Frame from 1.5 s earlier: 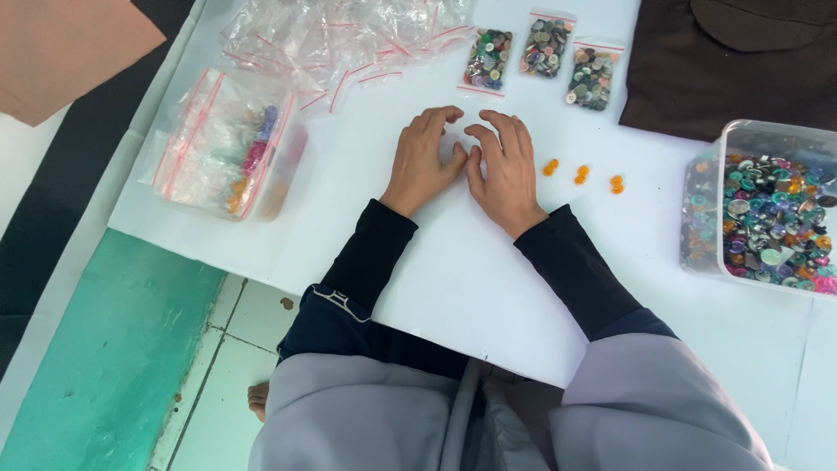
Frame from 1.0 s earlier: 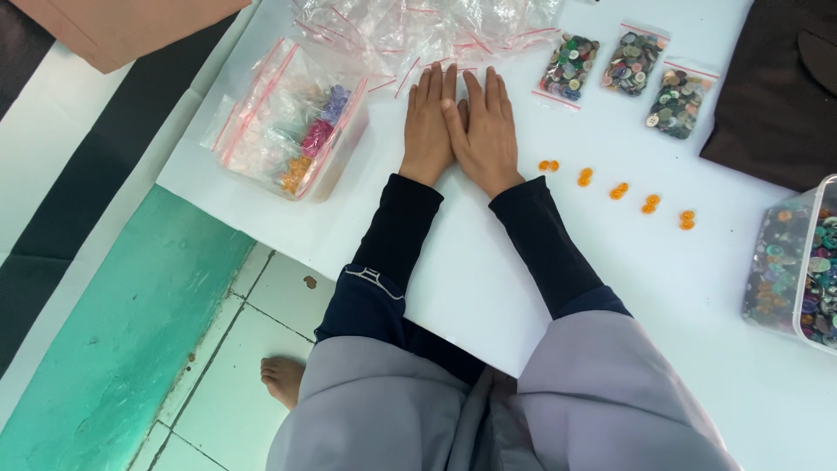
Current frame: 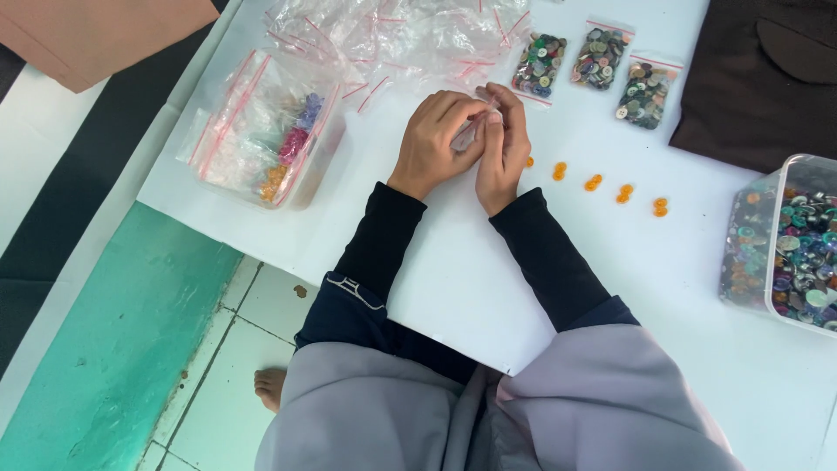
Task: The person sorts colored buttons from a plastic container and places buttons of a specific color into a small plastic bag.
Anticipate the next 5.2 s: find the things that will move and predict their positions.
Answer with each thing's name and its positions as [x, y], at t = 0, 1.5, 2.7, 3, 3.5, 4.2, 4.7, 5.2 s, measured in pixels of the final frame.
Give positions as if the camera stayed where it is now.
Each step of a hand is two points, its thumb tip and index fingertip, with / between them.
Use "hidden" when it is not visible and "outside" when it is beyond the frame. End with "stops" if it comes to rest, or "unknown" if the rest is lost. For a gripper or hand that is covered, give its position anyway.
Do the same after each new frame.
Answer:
small clear zip bag: [471, 131] [514, 183] [498, 200] [500, 200] [501, 199] [494, 202] [502, 194] [485, 217]
left hand: [484, 121]/[484, 111] [524, 202]/[529, 185] [518, 169]/[517, 166] [523, 181]/[520, 176] [506, 162]/[516, 187] [521, 163]/[534, 195] [519, 151]/[533, 177] [499, 125]/[524, 143]
right hand: [497, 114]/[490, 86] [531, 179]/[528, 179] [533, 186]/[539, 165] [530, 183]/[533, 178] [540, 183]/[536, 184] [522, 198]/[509, 198] [536, 199]/[525, 171] [524, 185]/[526, 167]

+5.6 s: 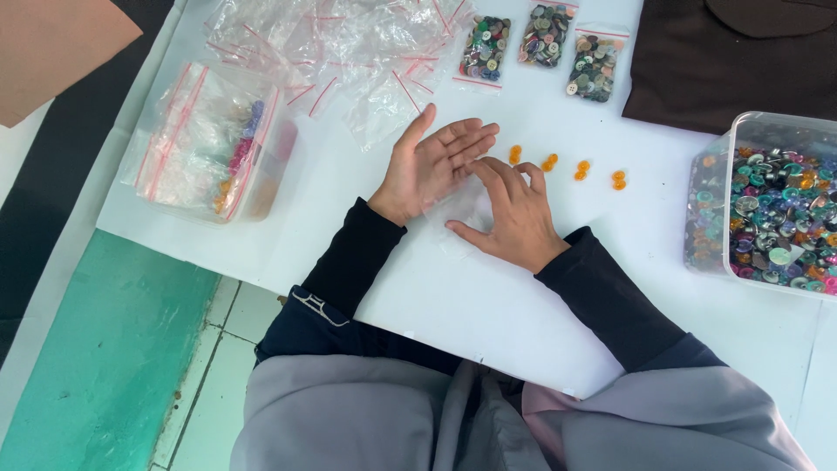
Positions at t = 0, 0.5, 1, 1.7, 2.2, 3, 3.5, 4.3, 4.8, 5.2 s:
small clear zip bag: [455, 207] [457, 205] [470, 192] [465, 191] [468, 191] [433, 143] [427, 131] [464, 164] [443, 141] [510, 171]
pair of orange buttons: [479, 147] [479, 147] [479, 147] [479, 147] [479, 147] [479, 147] [475, 164] [459, 194] [450, 172] [503, 195]
pair of orange buttons: [514, 154] [514, 154] [514, 154] [514, 154] [514, 154] [514, 154] [514, 154] [514, 154] [516, 163] [580, 137]
left hand: [428, 105]/[483, 122] [438, 113]/[492, 131] [470, 136]/[509, 177] [477, 150]/[506, 171] [480, 151]/[510, 175] [412, 92]/[459, 103] [395, 84]/[448, 88] [449, 118]/[499, 134] [418, 94]/[468, 100] [506, 141]/[547, 147]
right hand: [448, 219]/[467, 163] [485, 187]/[483, 182] [507, 176]/[503, 176] [491, 183]/[498, 169] [492, 183]/[490, 171] [492, 170]/[489, 132] [487, 173]/[470, 175] [529, 137]/[519, 132] [514, 167]/[509, 162] [565, 141]/[557, 133]

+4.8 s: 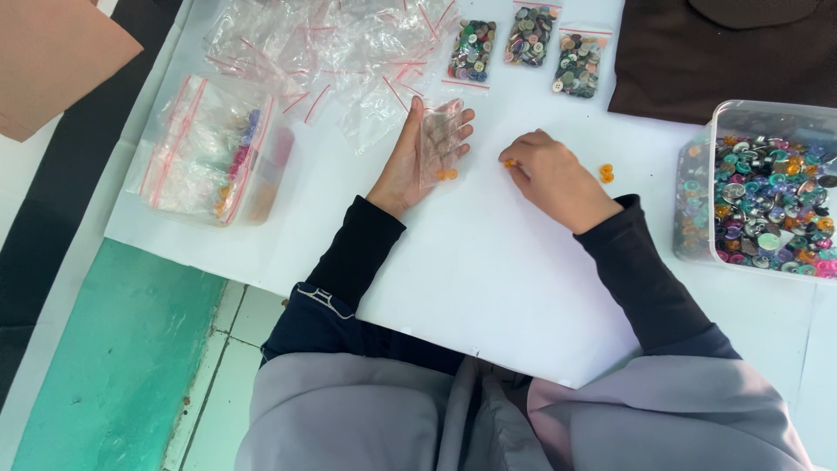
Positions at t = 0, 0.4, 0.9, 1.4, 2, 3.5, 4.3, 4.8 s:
small clear zip bag: [439, 144] [505, 171] [497, 154] [490, 146] [514, 181] [518, 177] [518, 179] [512, 169]
pair of orange buttons: [446, 174] [497, 194] hidden hidden hidden hidden hidden hidden
pair of orange buttons: [509, 162] [556, 133] hidden hidden hidden hidden hidden hidden
pair of orange buttons: [605, 173] hidden hidden hidden hidden hidden [580, 126] [513, 181]
left hand: [413, 98]/[463, 103] [500, 142]/[541, 147] [479, 106]/[528, 120] [468, 98]/[518, 108] [520, 149]/[551, 169] [519, 150]/[554, 157] [522, 148]/[557, 157] [505, 125]/[553, 142]
right hand: [510, 168]/[504, 163] [555, 139]/[547, 131] [565, 149]/[554, 124] [548, 166]/[541, 157] [537, 160]/[535, 149] [553, 148]/[564, 144] [576, 133]/[581, 124] [539, 143]/[551, 129]

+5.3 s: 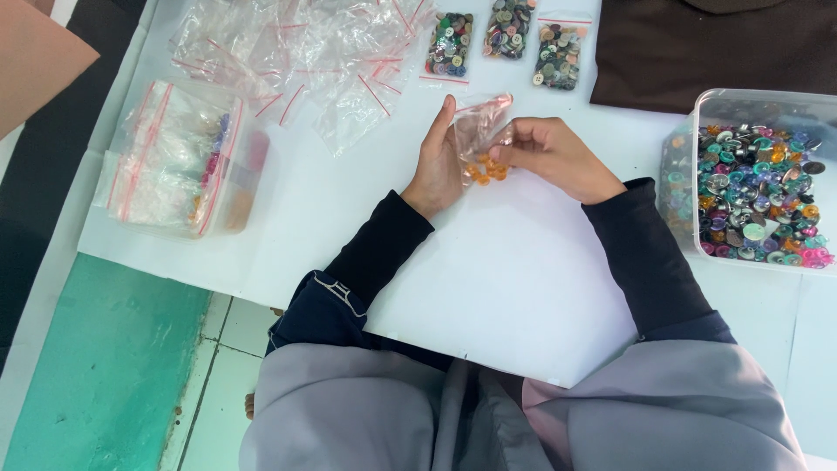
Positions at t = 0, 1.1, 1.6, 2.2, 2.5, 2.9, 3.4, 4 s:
small clear zip bag: [483, 137] [497, 115] [504, 98] [498, 103] [494, 107] [488, 103] [493, 111] [499, 109]
left hand: [447, 96]/[508, 102] [488, 132]/[488, 126] [494, 128]/[496, 120] [496, 131]/[497, 129] [490, 133]/[493, 137] [480, 127]/[487, 128] [483, 129]/[488, 123] [479, 125]/[485, 118]
right hand: [487, 152]/[493, 158] [508, 136]/[507, 127] [493, 147]/[496, 133] [496, 147]/[494, 133] [494, 151]/[491, 135] [498, 139]/[494, 128] [506, 129]/[502, 134] [510, 124]/[501, 135]

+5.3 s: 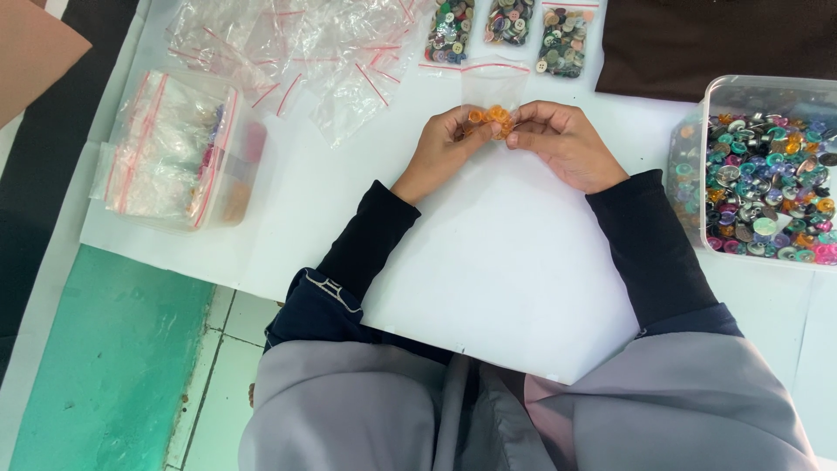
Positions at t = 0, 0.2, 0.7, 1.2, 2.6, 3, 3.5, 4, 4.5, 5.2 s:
left hand: [497, 124]/[498, 123] [500, 127]/[498, 123] [495, 116]/[495, 111] [507, 133]/[506, 126] [497, 135]/[496, 110] [504, 146]/[500, 134] [503, 140]/[495, 134] [504, 125]/[502, 115] [498, 126]/[499, 117] [493, 126]/[498, 119]
right hand: [505, 141]/[505, 124] [509, 134]/[507, 123] [522, 111]/[510, 105] [512, 117]/[506, 119] [506, 141]/[503, 121] [509, 136]/[502, 127] [503, 136]/[505, 126] [510, 131]/[503, 129] [501, 135]/[500, 132] [502, 135]/[502, 124]

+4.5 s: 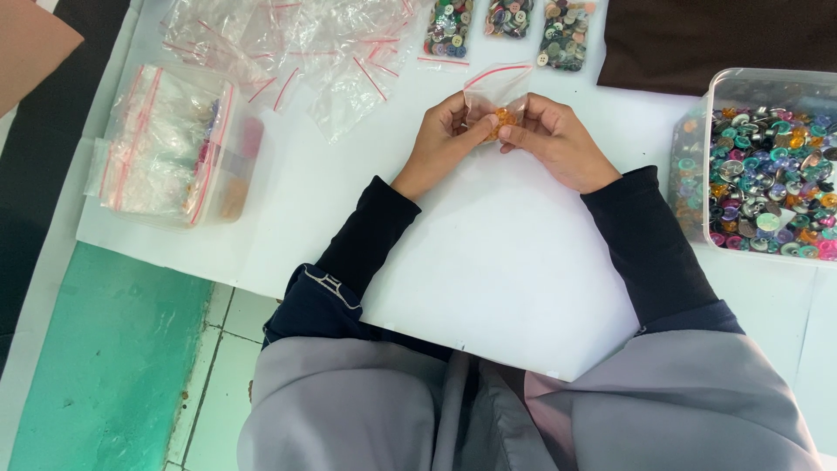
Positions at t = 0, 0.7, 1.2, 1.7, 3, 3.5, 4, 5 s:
left hand: [496, 120]/[497, 111] [491, 120]/[496, 113] [494, 126]/[499, 118] [496, 123]/[500, 117] [500, 130]/[497, 133] [498, 133]/[493, 142] [500, 130]/[501, 122] [498, 126]/[496, 130]
right hand: [499, 129]/[498, 127] [500, 129]/[501, 118] [505, 122]/[504, 118] [506, 119]/[509, 118] [518, 114]/[525, 104] [517, 111]/[525, 100] [514, 120]/[521, 100] [499, 145]/[501, 104]

